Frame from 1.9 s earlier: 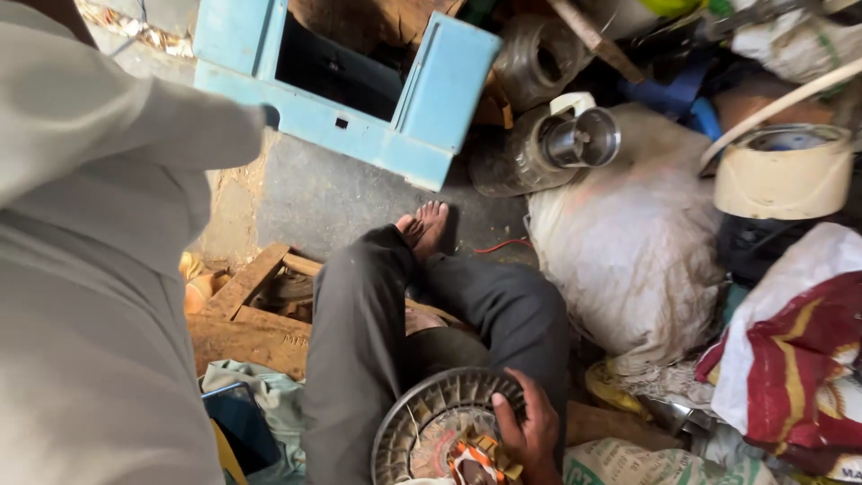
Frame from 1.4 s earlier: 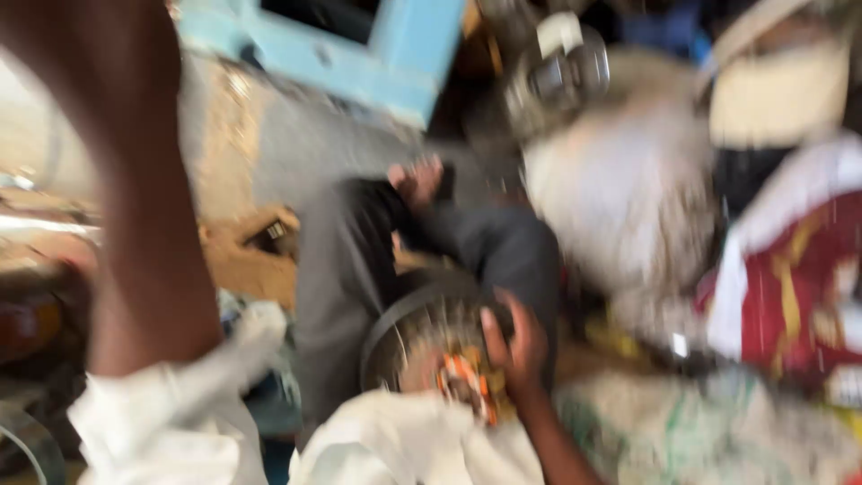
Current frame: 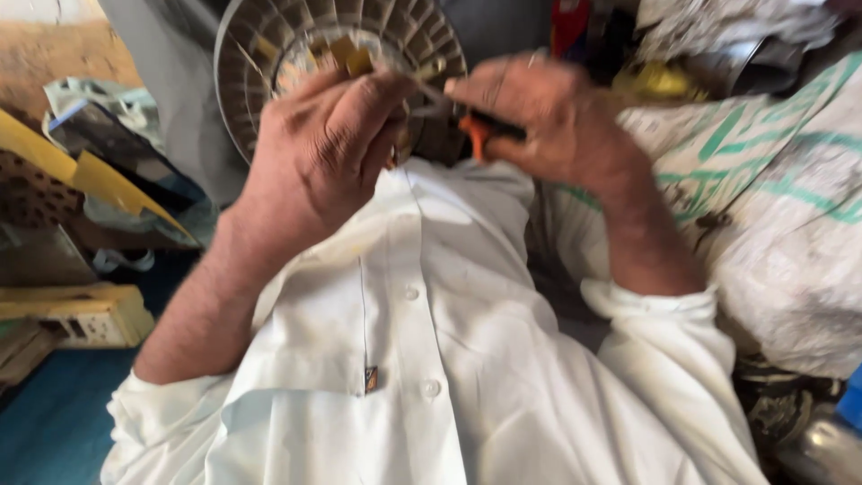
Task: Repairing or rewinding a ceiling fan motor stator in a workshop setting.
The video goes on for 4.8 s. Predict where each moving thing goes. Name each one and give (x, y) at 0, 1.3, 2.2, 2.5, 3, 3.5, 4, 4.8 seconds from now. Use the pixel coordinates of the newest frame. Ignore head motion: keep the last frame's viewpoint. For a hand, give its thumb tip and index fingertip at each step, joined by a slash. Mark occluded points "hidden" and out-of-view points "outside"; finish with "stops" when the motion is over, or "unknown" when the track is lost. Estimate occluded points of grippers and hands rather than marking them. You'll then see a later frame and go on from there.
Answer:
copper-wound fan stator with shaft: (370, 101) (367, 108) (377, 110) (361, 121) (386, 113) (387, 103) (382, 116) (413, 123)
orange-handled scissors: (465, 117) (435, 109) (421, 120) (476, 122) (448, 136) (446, 134) (471, 127) (451, 125)
left hand: (401, 120)/(404, 80) (409, 127)/(406, 105) (385, 178)/(351, 94) (385, 223)/(332, 107) (402, 134)/(397, 118) (410, 141)/(400, 136) (263, 49)/(277, 62) (403, 120)/(398, 109)
right hand: (489, 147)/(452, 86) (454, 104)/(413, 93) (400, 178)/(415, 99) (473, 139)/(476, 74) (460, 150)/(426, 103) (459, 143)/(413, 109) (486, 141)/(464, 93) (464, 131)/(420, 95)

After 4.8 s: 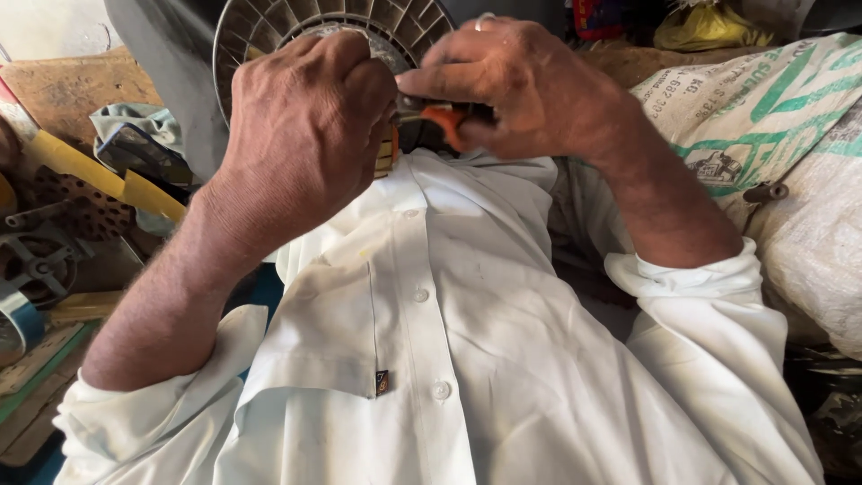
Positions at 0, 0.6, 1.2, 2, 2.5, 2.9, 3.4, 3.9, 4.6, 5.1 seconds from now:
copper-wound fan stator with shaft: (382, 121) (353, 115) (360, 112) (373, 126) (343, 124) (333, 132) (348, 129) (364, 125) (379, 105) (355, 104)
orange-handled scissors: (434, 116) (416, 69) (432, 92) (436, 123) (441, 90) (422, 63) (292, 117) (337, 124) (252, 144) (266, 150)
left hand: (376, 119)/(366, 108) (253, 97)/(274, 120) (385, 203)/(341, 104) (373, 142)/(363, 130) (291, 111)/(284, 94) (278, 146)/(288, 129) (341, 161)/(283, 68) (332, 152)/(236, 57) (313, 165)/(308, 134) (324, 143)/(295, 136)
right hand: (452, 120)/(391, 90) (410, 124)/(397, 47) (432, 148)/(423, 73) (447, 121)/(386, 99) (445, 100)/(405, 72) (420, 102)/(404, 27) (324, 151)/(313, 135) (374, 167)/(371, 110) (396, 185)/(382, 28) (388, 155)/(347, 29)

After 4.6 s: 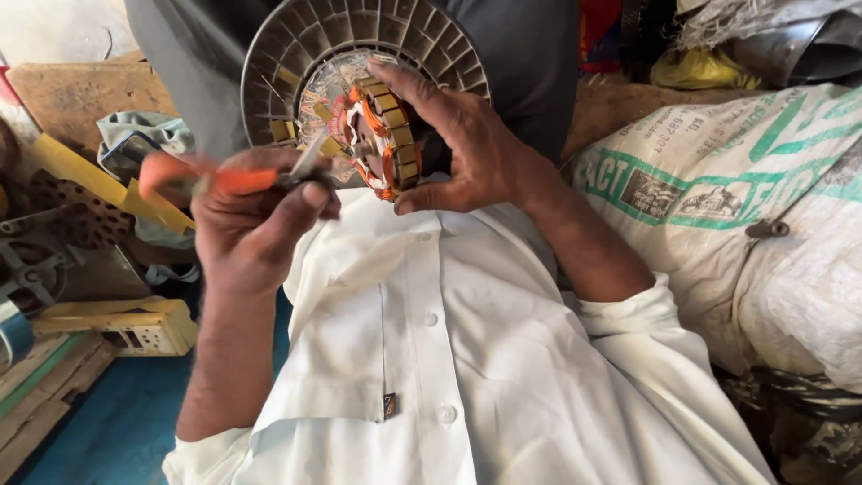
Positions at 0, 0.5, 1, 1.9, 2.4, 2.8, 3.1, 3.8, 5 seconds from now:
copper-wound fan stator with shaft: (382, 139) (360, 139) (352, 122) (362, 110) (354, 112) (357, 116) (356, 120) (351, 115) (309, 121)
orange-handled scissors: (256, 175) (266, 176) (271, 155) (282, 132) (259, 124) (265, 124) (280, 127) (229, 120) (243, 161)
left hand: (316, 197)/(312, 166) (325, 172)/(296, 163) (330, 158)/(301, 153) (345, 127)/(335, 116) (321, 125)/(319, 131) (330, 127)/(327, 134) (345, 136)/(336, 136) (297, 133)/(287, 136) (300, 172)/(284, 168)
right hand: (395, 216)/(391, 68) (389, 189)/(356, 67) (386, 149)/(347, 61) (392, 130)/(353, 62) (390, 130)/(350, 64) (388, 132)/(352, 66) (380, 138)/(349, 65) (386, 134)/(354, 66) (356, 157)/(315, 104)

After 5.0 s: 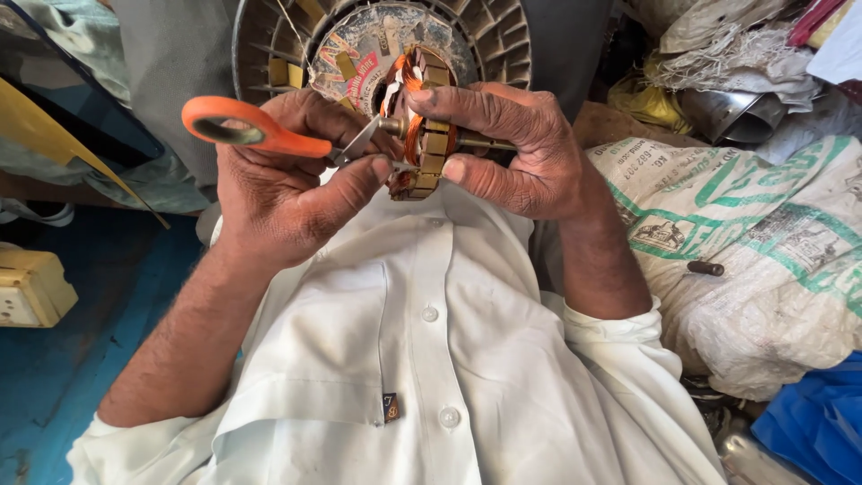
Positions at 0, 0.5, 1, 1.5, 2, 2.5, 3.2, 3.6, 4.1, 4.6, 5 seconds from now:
orange-handled scissors: (307, 145) (306, 165) (338, 198) (302, 155) (307, 195) (300, 164) (302, 165) (362, 263) (376, 248) (336, 230) (249, 164)
left hand: (380, 175)/(354, 163) (380, 173)/(371, 153) (398, 175)/(387, 157) (393, 189)/(381, 172) (393, 190)/(376, 176) (372, 176)/(359, 145) (387, 184)/(376, 185) (408, 218)/(395, 223) (402, 233)/(409, 214) (383, 195)/(394, 187) (351, 183)/(349, 178)
right hand: (448, 170)/(431, 107) (444, 179)/(423, 103) (432, 178)/(423, 112) (434, 171)/(427, 106) (438, 169)/(429, 107) (436, 171)/(426, 108) (429, 169)/(419, 105) (434, 166)/(425, 103) (439, 158)/(422, 101) (445, 166)/(424, 108) (447, 171)/(429, 111)

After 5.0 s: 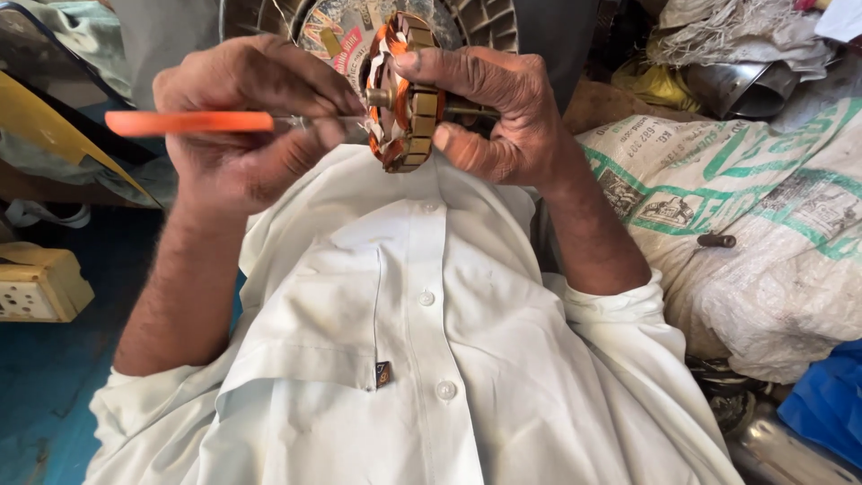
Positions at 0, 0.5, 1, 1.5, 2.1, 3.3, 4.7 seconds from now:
orange-handled scissors: (242, 123) (302, 143) (301, 121) (295, 115) (310, 116) (288, 122) (321, 129)
left hand: (343, 145)/(340, 137) (374, 152)/(350, 154) (372, 137)/(343, 133) (372, 135)/(347, 130) (389, 137)/(364, 123) (370, 134)/(348, 119) (410, 129)/(399, 115)
right hand: (439, 134)/(416, 70) (440, 136)/(414, 72) (441, 134)/(413, 73) (436, 137)/(408, 72) (435, 142)/(408, 65) (429, 140)/(412, 34) (438, 131)/(416, 34)

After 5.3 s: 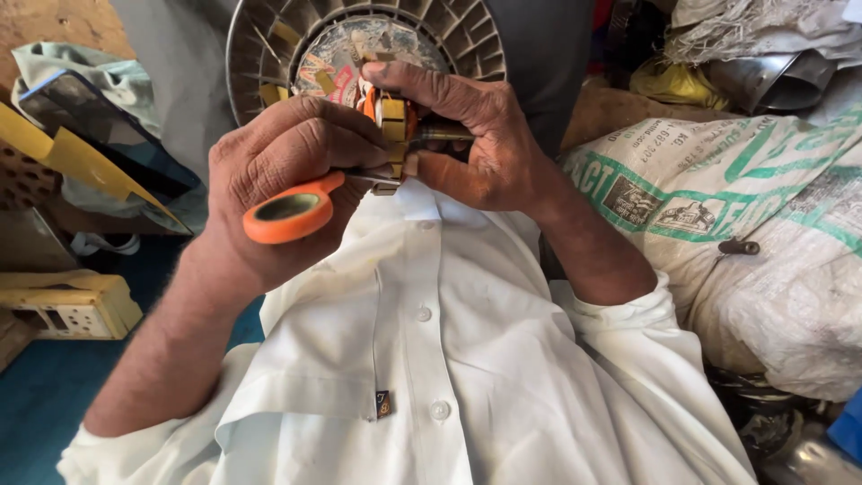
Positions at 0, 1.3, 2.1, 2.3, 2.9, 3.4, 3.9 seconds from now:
copper-wound fan stator with shaft: (388, 128) (386, 110) (381, 124) (379, 126) stops
orange-handled scissors: (323, 193) (379, 196) (314, 153) (287, 158) (285, 171) (273, 168) (285, 199)
left hand: (370, 164)/(361, 152) (386, 194)/(396, 160) (376, 156)/(347, 143) (370, 163)/(353, 156) (354, 168)/(334, 160) (346, 183)/(324, 161) (343, 190)/(328, 178)

